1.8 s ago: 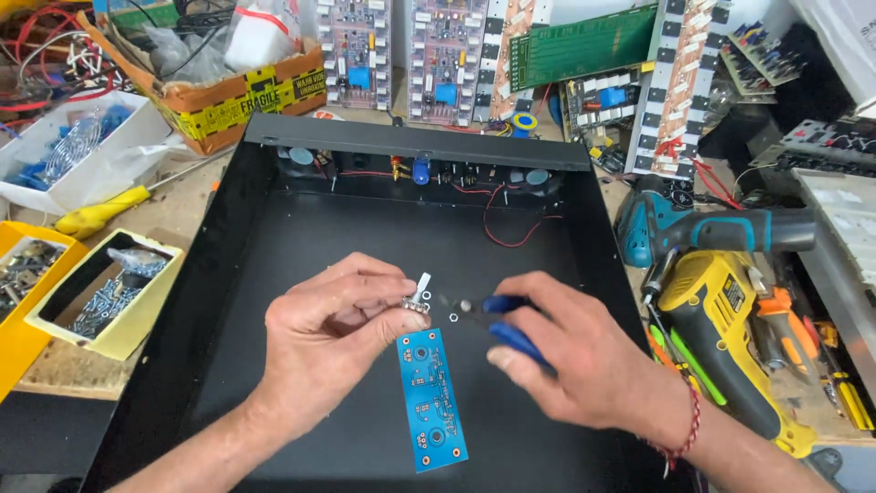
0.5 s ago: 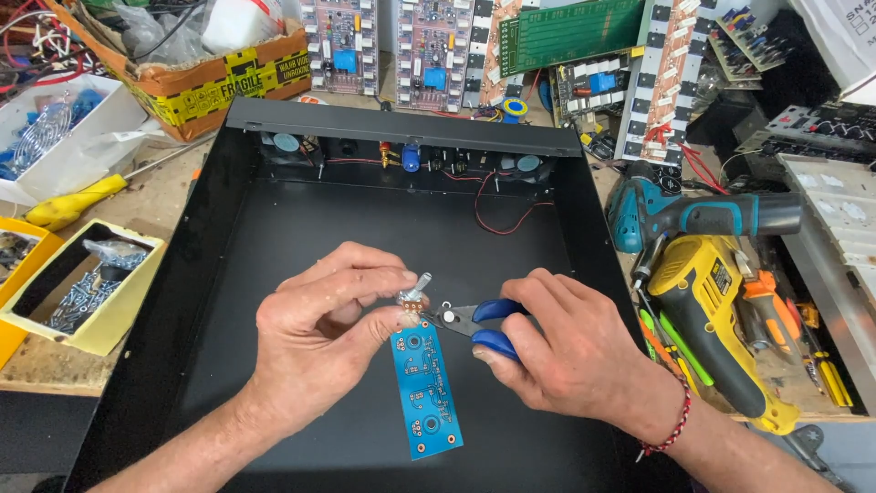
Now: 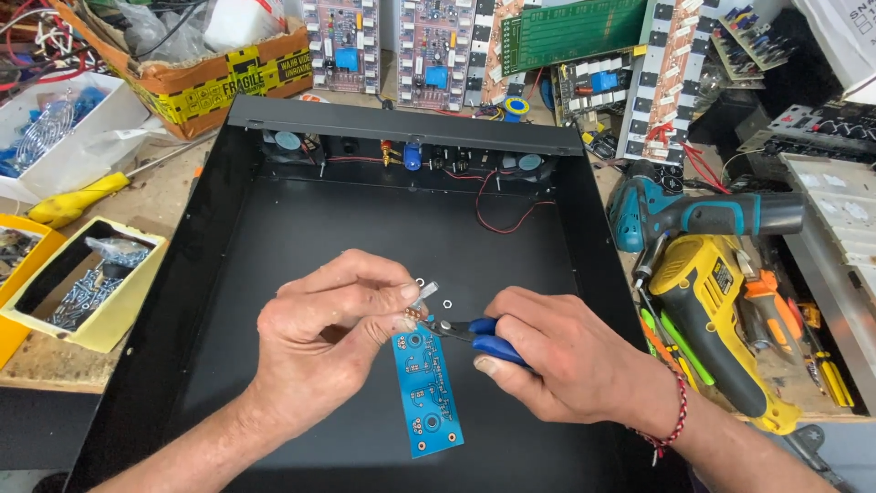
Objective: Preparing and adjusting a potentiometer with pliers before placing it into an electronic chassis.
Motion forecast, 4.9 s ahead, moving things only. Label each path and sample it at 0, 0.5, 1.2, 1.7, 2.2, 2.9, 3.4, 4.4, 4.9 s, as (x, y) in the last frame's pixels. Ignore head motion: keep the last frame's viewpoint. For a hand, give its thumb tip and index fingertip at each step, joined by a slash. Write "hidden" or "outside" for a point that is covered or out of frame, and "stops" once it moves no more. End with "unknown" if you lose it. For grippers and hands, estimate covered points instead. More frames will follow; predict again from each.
small metal potentiometer: (418, 303) (417, 297) (416, 292) (423, 308) (421, 304) (432, 337) (433, 318) (434, 336) (420, 301)
blue-handled cutting pliers: (476, 336) (480, 326) (483, 316) (481, 326) (479, 325) (484, 351) (495, 327) (484, 352) (518, 294)
left hand: (410, 311)/(418, 305) (414, 305)/(415, 305) (418, 306)/(416, 293) (411, 310)/(422, 311) (413, 310)/(420, 311) (395, 327)/(426, 347) (421, 322)/(433, 319) (382, 330)/(427, 343) (413, 306)/(422, 309)
right hand: (481, 358)/(514, 351) (482, 354)/(514, 344) (477, 341)/(521, 327) (482, 346)/(532, 333) (481, 350)/(529, 337) (487, 376)/(530, 353) (497, 362)/(525, 336) (485, 375)/(532, 365) (518, 324)/(538, 315)

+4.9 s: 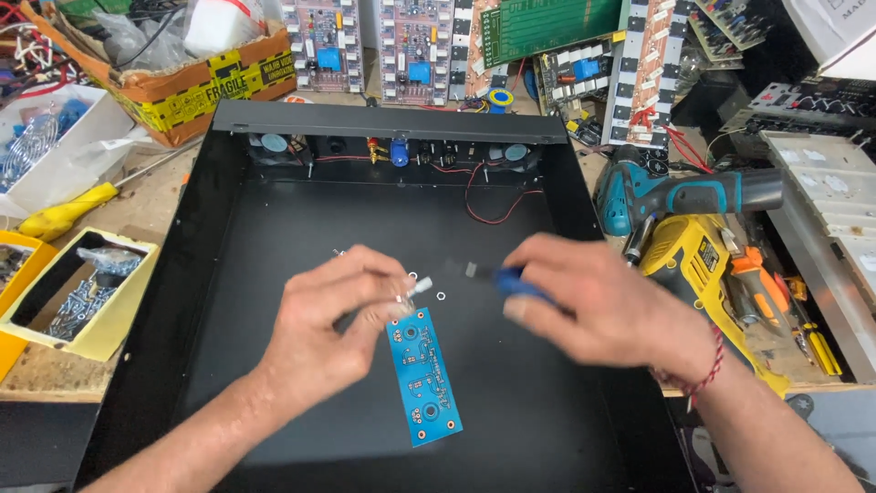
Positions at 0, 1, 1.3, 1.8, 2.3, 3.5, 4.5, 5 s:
small metal potentiometer: (411, 292) (386, 323) (435, 313) (523, 358) (614, 405) (577, 367) (556, 369) (565, 372)
blue circuit board: (424, 377) (424, 377) (424, 377) (424, 377) (428, 381) (451, 400) (506, 372) (501, 386)
left hand: (404, 297)/(413, 300) (371, 321)/(396, 326) (430, 317)/(447, 297) (394, 369)/(445, 318) (385, 385)/(405, 359) (464, 361)/(448, 471) unknown
right hand: (507, 309)/(527, 299) (506, 299)/(512, 279) (464, 316)/(450, 275) (471, 263)/(451, 256) (597, 425)/(587, 360) (551, 379)/(541, 345) (577, 399)/(579, 401) (567, 402)/(593, 412)

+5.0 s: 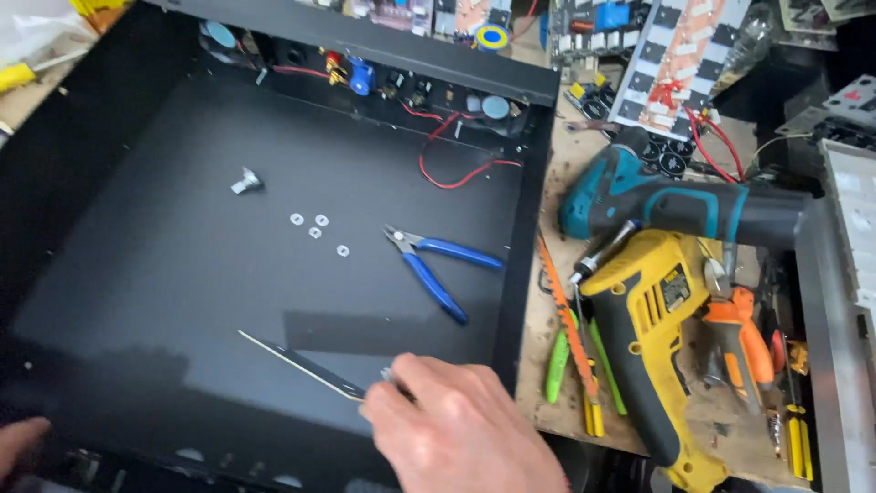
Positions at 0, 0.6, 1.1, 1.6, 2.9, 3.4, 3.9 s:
small metal potentiometer: (390, 375) (348, 393) (285, 419) outside outside (320, 460) (292, 383)
blue circuit board: (309, 368) (231, 347) (57, 411) outside (197, 421) (186, 161) (228, 219)
right hand: (392, 410)/(409, 432) (346, 372)/(377, 391) (283, 401)/(317, 435) outside outside (369, 456)/(345, 444) (458, 345)/(449, 313)

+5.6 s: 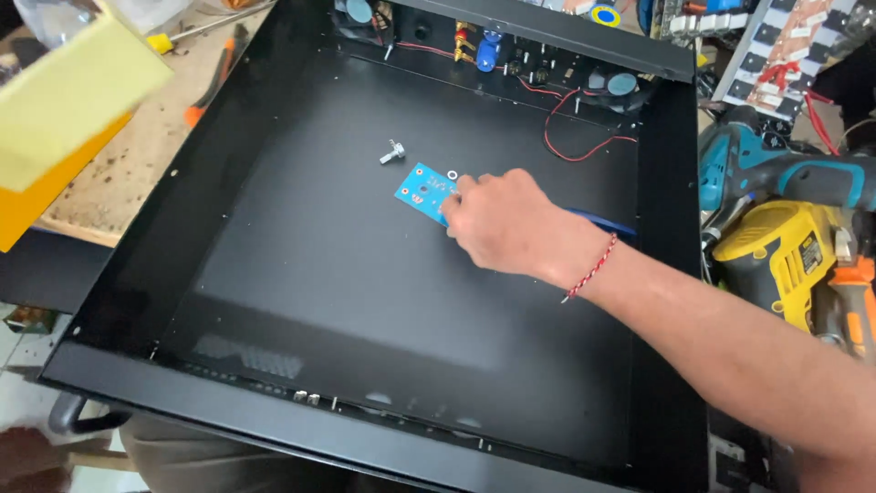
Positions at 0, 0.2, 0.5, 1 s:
blue circuit board: (441, 200) (413, 176) stops
pale yellow box of screws: hidden (305, 217) (395, 280) (390, 283)
right hand: (457, 225)/(466, 211) (465, 170)/(488, 169) (445, 215)/(457, 225) (430, 272)/(416, 283)

